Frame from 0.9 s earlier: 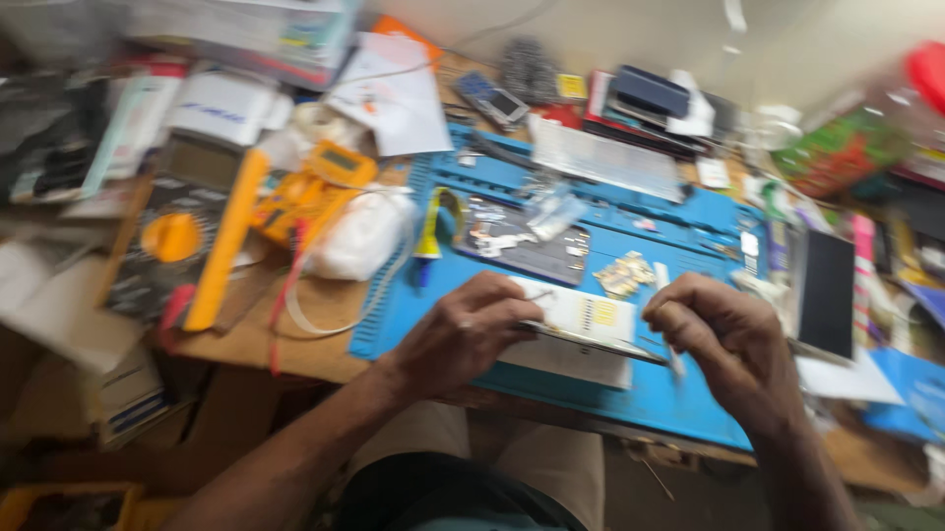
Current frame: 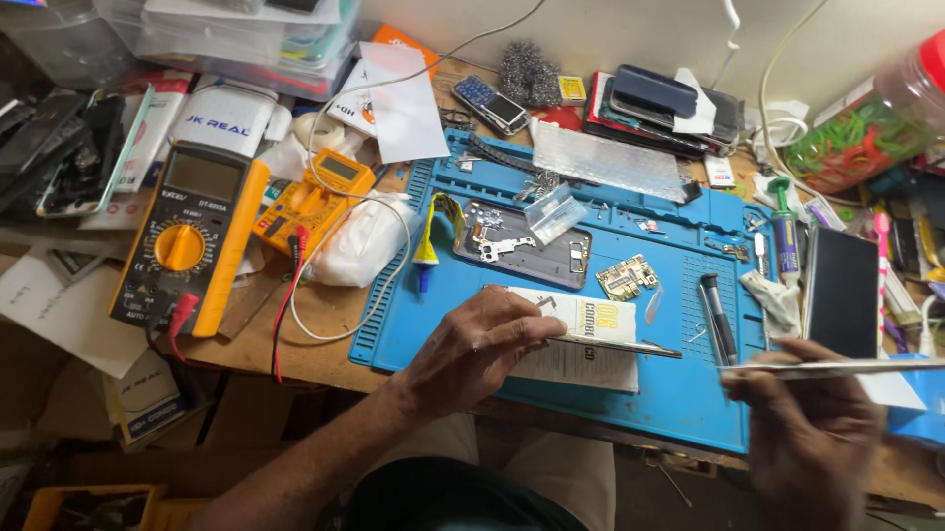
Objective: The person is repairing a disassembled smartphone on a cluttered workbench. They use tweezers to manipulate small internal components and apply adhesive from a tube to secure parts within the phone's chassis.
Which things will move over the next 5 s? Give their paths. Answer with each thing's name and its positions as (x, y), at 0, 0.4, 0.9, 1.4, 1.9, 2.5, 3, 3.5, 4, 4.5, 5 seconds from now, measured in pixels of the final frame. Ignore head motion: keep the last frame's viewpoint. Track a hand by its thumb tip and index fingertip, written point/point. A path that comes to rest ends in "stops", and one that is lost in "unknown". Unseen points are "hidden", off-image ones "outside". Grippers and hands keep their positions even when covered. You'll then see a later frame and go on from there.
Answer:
thin smartphone chassis with display: (598, 342) (592, 345) (588, 343) (584, 341) (577, 340) (596, 341) (602, 343) (613, 347) stops
long flat metal tool: (839, 367) (758, 388) (717, 387) (705, 378) (694, 388) (813, 412) (746, 457) (729, 427) (715, 363) (741, 358) (720, 383)
left hand: (535, 346)/(558, 327) (537, 347)/(553, 328) (539, 345)/(551, 326) (540, 346)/(550, 324) (541, 350)/(549, 326) (540, 348)/(549, 321) (560, 372)/(560, 346) (568, 383)/(565, 368) stops
right hand: (757, 376)/(773, 350) (632, 362)/(631, 344) (612, 363)/(612, 342) (602, 359)/(601, 338) (595, 361)/(594, 341) (673, 352)/(686, 333) (643, 384)/(656, 361) (621, 384)/(636, 371) (614, 365)/(633, 348) (615, 366)/(629, 351) (609, 372)/(621, 360)

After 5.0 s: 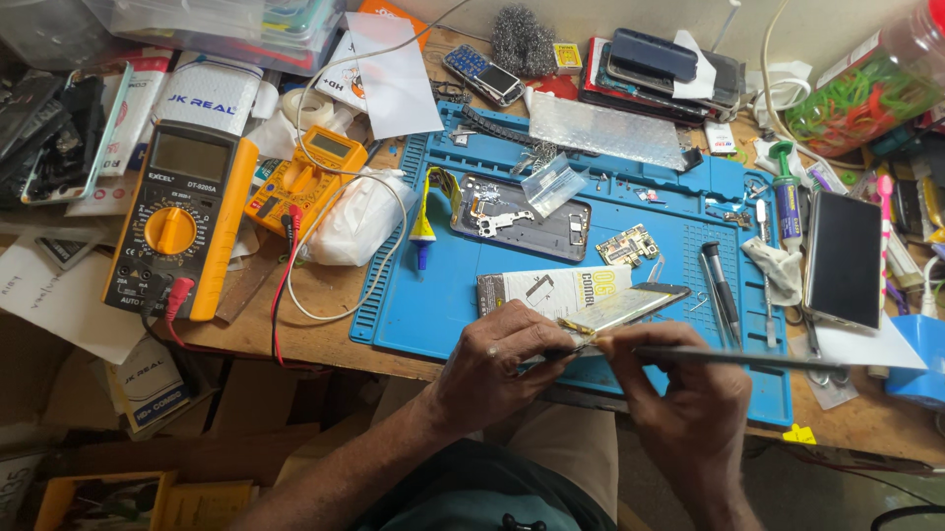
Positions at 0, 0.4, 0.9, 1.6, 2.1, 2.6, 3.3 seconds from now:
long flat metal tool: (723, 357) (726, 388) (732, 422) (737, 379) (724, 372) (721, 391) (750, 308)
left hand: (566, 363)/(569, 346) (566, 358)/(566, 343) (568, 355)/(564, 343) (565, 360)/(573, 334) (568, 358)/(575, 335) (566, 355)/(572, 332) (568, 355)/(578, 325)
right hand: (610, 348)/(622, 336) (620, 351)/(633, 340) (616, 361)/(629, 352) (624, 351)/(632, 341) (613, 351)/(623, 340) (612, 354)/(622, 343) (792, 363)/(809, 341)

